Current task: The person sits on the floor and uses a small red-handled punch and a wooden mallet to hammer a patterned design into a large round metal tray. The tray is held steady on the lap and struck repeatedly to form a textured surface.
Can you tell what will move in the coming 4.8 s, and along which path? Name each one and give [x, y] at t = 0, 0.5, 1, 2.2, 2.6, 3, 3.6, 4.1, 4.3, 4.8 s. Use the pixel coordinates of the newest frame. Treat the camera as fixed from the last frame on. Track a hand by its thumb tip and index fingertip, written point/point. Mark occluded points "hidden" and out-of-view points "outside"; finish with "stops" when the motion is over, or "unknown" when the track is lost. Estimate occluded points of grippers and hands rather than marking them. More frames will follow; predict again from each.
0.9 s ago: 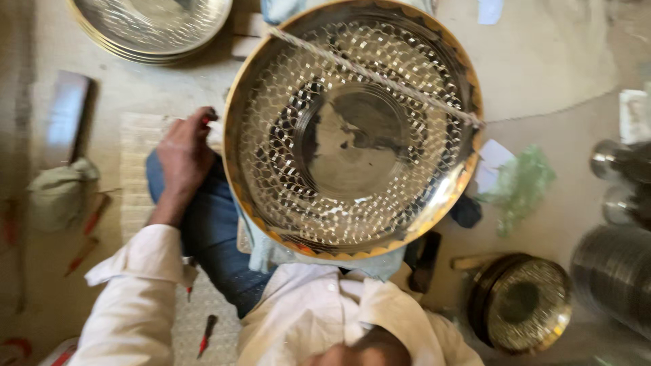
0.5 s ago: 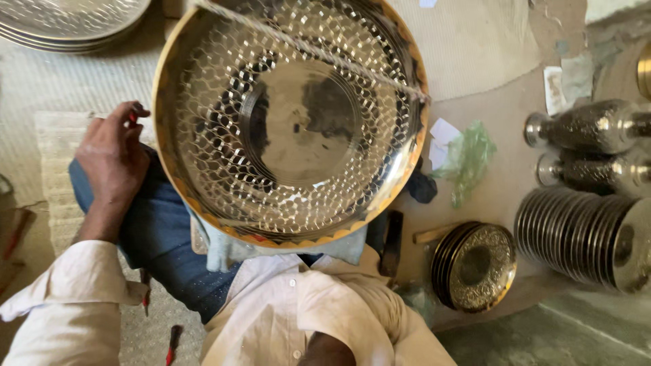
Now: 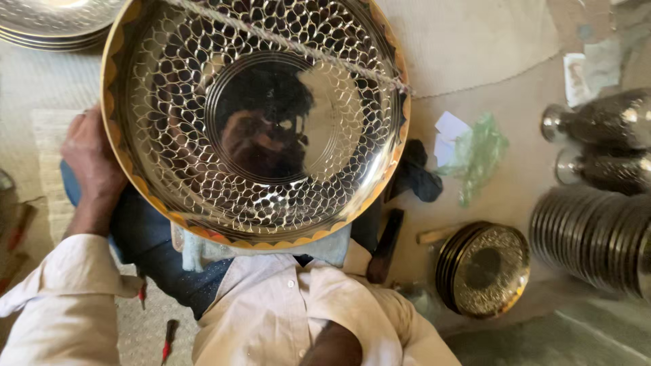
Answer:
small red-handled punch: [117, 114] [72, 106] outside [296, 197] [288, 190] [298, 193] [293, 188] [299, 187] stops
dark wooden mallet: [384, 246] [384, 246] [376, 254] [363, 207] [381, 192] [388, 193] [401, 172] [391, 165] [387, 158] [384, 162]
left hand: [122, 127]/[111, 111] [82, 132]/[75, 117] [46, 124]/outside [296, 218]/[309, 174] [289, 211]/[300, 172] [299, 214]/[306, 172] [299, 210]/[295, 166] [301, 208]/[300, 162] stops
right hand: [345, 317]/[334, 316] [367, 284]/[358, 284] [391, 248]/[376, 223] [389, 258]/[394, 203] [388, 248]/[397, 179] [397, 246]/[408, 182] [405, 233]/[416, 162] [398, 227]/[407, 153] [400, 220]/[413, 142] [386, 209]/[388, 143]

